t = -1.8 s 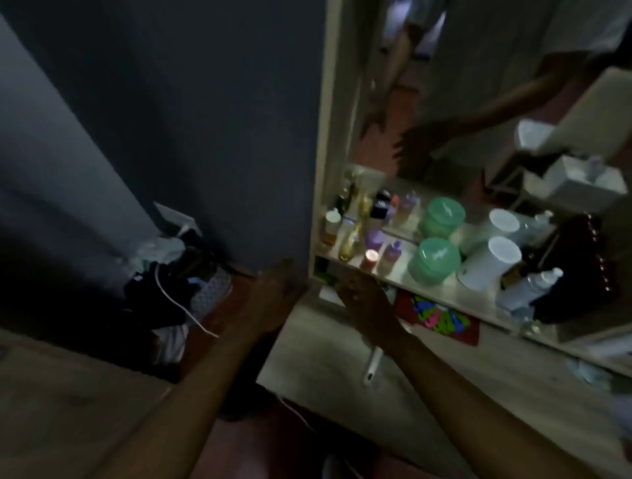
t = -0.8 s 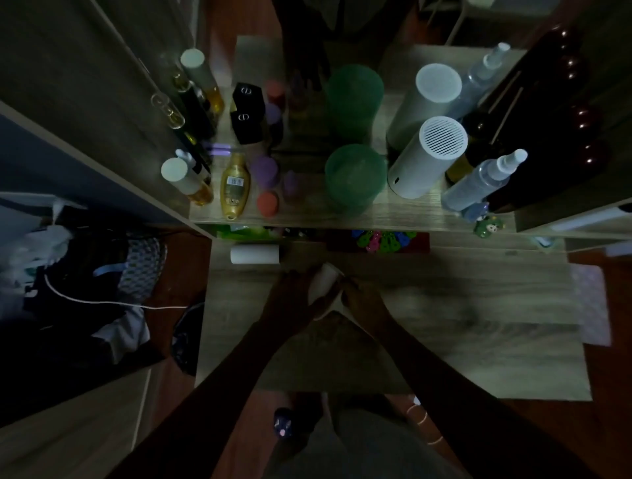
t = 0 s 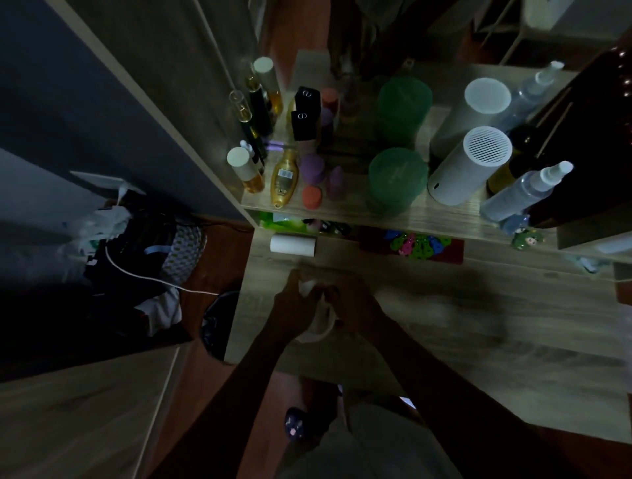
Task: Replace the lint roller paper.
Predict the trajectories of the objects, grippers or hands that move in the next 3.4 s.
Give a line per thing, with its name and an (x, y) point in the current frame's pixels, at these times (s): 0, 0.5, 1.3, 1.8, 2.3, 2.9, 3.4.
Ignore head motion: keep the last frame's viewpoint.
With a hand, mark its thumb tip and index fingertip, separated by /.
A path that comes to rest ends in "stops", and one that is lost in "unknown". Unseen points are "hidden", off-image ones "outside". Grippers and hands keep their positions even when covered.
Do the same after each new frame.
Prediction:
white lint roller handle: (332, 321) (331, 319) (356, 321) (389, 308) (388, 297) stops
thin used lint roll: (312, 306) (306, 304) (306, 304) (305, 304) (301, 318) (292, 309) (280, 288)
round white end cap: hidden hidden hidden hidden (312, 283) (326, 262) (329, 261)
left hand: (320, 282)/(311, 277) (314, 281)/(304, 275) (311, 279)/(301, 277) (319, 276)/(309, 274) (312, 290)/(314, 283) (282, 289)/(292, 292) (261, 271)/(264, 270)
right hand: (327, 290)/(323, 293) (330, 287)/(331, 295) (356, 294)/(355, 297) (376, 288)/(382, 284) (320, 290)/(312, 287) (328, 266)/(326, 267) (302, 295)/(305, 286)

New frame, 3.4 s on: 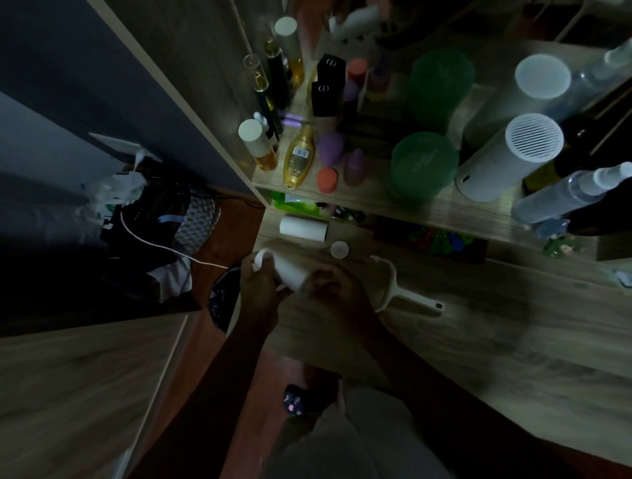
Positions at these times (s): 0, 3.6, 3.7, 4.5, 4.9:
thin used lint roll: (286, 271) (258, 295) (258, 295) (258, 295) hidden
round white end cap: (313, 284) hidden hidden (343, 275) (351, 268)
right hand: (307, 283)/(311, 273) (213, 332)/(218, 318) (204, 326)/(210, 313) (341, 285)/(342, 273) (345, 270)/(348, 260)

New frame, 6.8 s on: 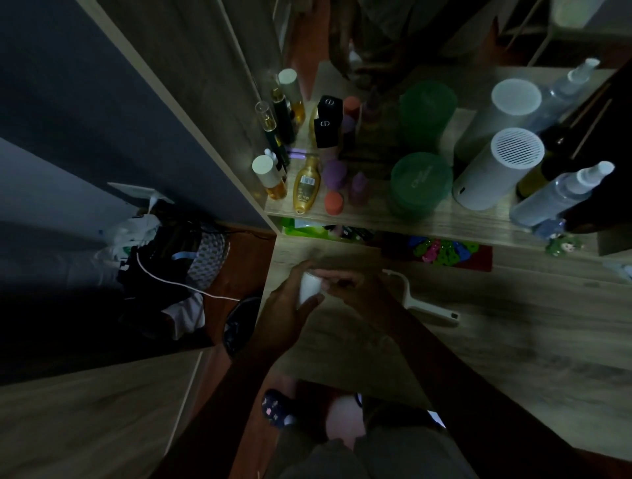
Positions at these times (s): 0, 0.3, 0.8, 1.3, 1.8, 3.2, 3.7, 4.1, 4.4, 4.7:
white lint roller handle: (412, 302) (412, 302) (412, 302) (412, 302) (412, 302) (375, 295) (359, 296) (360, 296) (362, 293) (365, 291)
white lint roll refill: (309, 291) (310, 292) (305, 288) (300, 281) (307, 278) (312, 283) (317, 295) (327, 296) (334, 295) (334, 289)
round white end cap: (313, 274) (307, 265) (287, 275) (280, 275) (286, 269) (297, 262) (304, 270) (317, 265) (329, 262) (330, 252)
round white end cap: hidden hidden (359, 291) (340, 283) (328, 284) (327, 304) (328, 320) (335, 325) stops
left hand: (323, 290)/(310, 256) (319, 281)/(307, 262) (296, 271)/(298, 274) (287, 270)/(297, 271) (297, 265)/(295, 265) (315, 274)/(297, 260) (318, 289)/(305, 270) (329, 290)/(320, 268) (338, 288)/(331, 263) (336, 286)/(319, 247)
right hand: (361, 265)/(355, 268) (355, 279)/(353, 269) (361, 293)/(361, 286) (345, 283)/(348, 276) (335, 281)/(337, 276) (369, 264)/(370, 283) (346, 266)/(358, 285) (351, 265)/(359, 284) (354, 262)/(359, 279) (355, 255)/(356, 271)

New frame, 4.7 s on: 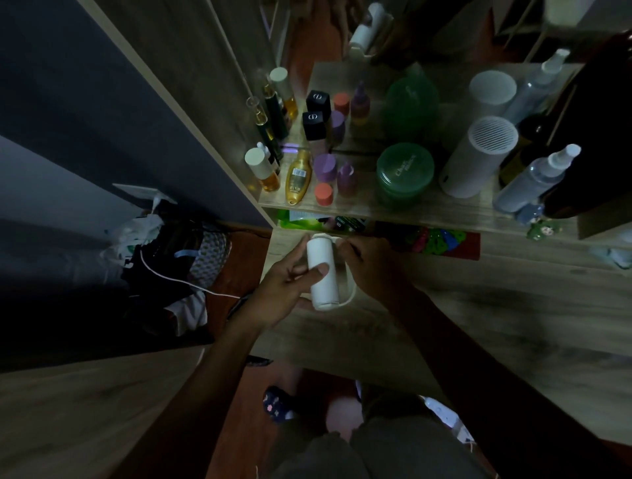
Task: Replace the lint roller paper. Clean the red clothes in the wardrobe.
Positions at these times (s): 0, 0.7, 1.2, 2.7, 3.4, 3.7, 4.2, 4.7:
white lint roller handle: (352, 275) (179, 272) (91, 289) outside outside outside outside outside
white lint roll refill: (322, 273) (161, 275) (78, 297) outside outside outside outside outside
round white end cap: (319, 238) (140, 232) (49, 252) outside outside outside outside outside
round white end cap: (326, 306) (180, 315) (101, 340) (10, 372) outside outside outside outside
wooden sliding wardrobe door: (94, 415) (94, 415) (94, 415) (94, 415) (94, 415) outside outside outside
left hand: (324, 270)/(309, 235) (159, 273)/(128, 227) (84, 295)/(28, 241) outside outside outside outside outside
right hand: (343, 241)/(345, 257) (181, 225)/(202, 248) (102, 239)/(134, 257) (14, 256)/(34, 263) outside outside outside outside

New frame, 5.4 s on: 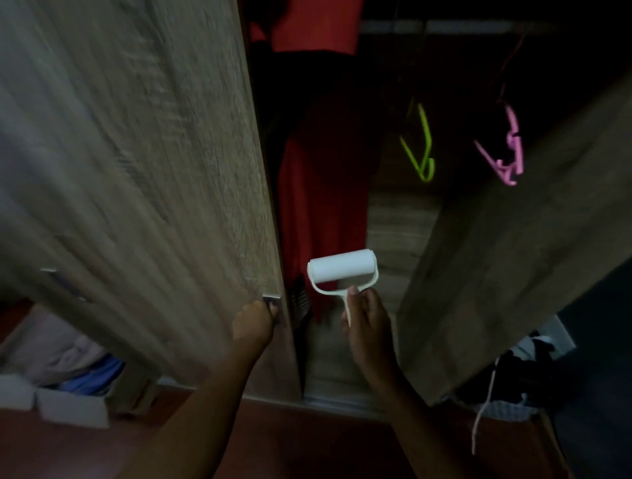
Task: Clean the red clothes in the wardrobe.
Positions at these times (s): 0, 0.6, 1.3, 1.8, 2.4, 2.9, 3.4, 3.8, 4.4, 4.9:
white lint roller handle: (346, 295) (276, 293) (346, 240) (338, 152) (330, 149) (321, 228) (316, 229) (351, 150) (329, 201) (332, 211)
white lint roll refill: (342, 266) (274, 264) (337, 211) (317, 129) (303, 134) (296, 231) (288, 234) (334, 128) (302, 200) (315, 198)
round white end cap: (374, 262) (303, 259) (364, 214) hidden hidden hidden hidden hidden hidden hidden
round white end cap: (311, 271) (244, 269) (312, 209) (297, 132) (294, 137) (288, 237) (283, 236) (290, 215) (300, 185) hidden
wooden sliding wardrobe door: (158, 198) (99, 197) (80, 161) stops
red shirt: (326, 193) (326, 193) (326, 193) (308, 213) (306, 212) (307, 202) (299, 196) (301, 203) (308, 208) (303, 205)
left hand: (272, 304)/(263, 313) (224, 298)/(222, 308) (290, 224)/(276, 209) (278, 222)/(283, 221) (267, 204)/(267, 204) (267, 224)/(271, 237) (266, 220)/(269, 233) (271, 220)/(274, 233) (277, 224)/(279, 235) (279, 226)/(283, 238)
right hand: (352, 290)/(346, 310) (280, 286)/(273, 301) (338, 242)/(327, 251) (336, 155)/(325, 154) (338, 158)/(335, 174) (325, 229)/(334, 243) (320, 226)/(320, 238) (356, 148)/(343, 162) (336, 193)/(332, 213) (333, 210)/(328, 224)

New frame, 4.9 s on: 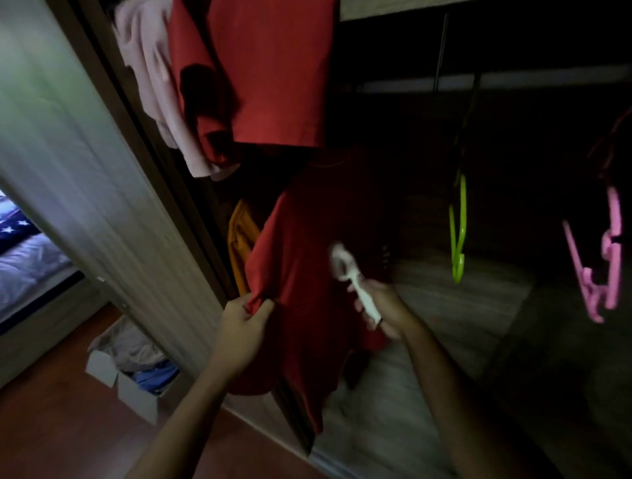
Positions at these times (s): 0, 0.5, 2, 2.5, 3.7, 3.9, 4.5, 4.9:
white lint roller handle: (355, 278) (372, 276) (341, 419) (337, 377) (391, 262) (357, 269) (331, 204) (320, 350)
white lint roll refill: (338, 261) (353, 261) hidden (313, 373) (378, 244) (328, 249) (291, 190) (293, 356)
round white end cap: hidden hidden hidden hidden hidden (328, 244) (279, 190) hidden
red shirt: (314, 272) (309, 269) (313, 273) (313, 284) (316, 285) (316, 284) (310, 285) (320, 275)
left hand: (270, 299)/(265, 316) (262, 298)/(261, 317) (264, 291)/(277, 288) (263, 292)/(274, 288) (276, 300)/(289, 295) (276, 299)/(287, 301) (264, 306)/(267, 327) (253, 310)/(258, 330)
right hand: (356, 278)/(348, 292) (378, 274)/(366, 287) (330, 396)/(327, 413) (343, 372)/(335, 390) (393, 263)/(377, 274) (362, 271)/(353, 283) (343, 211)/(337, 234) (323, 351)/(330, 365)

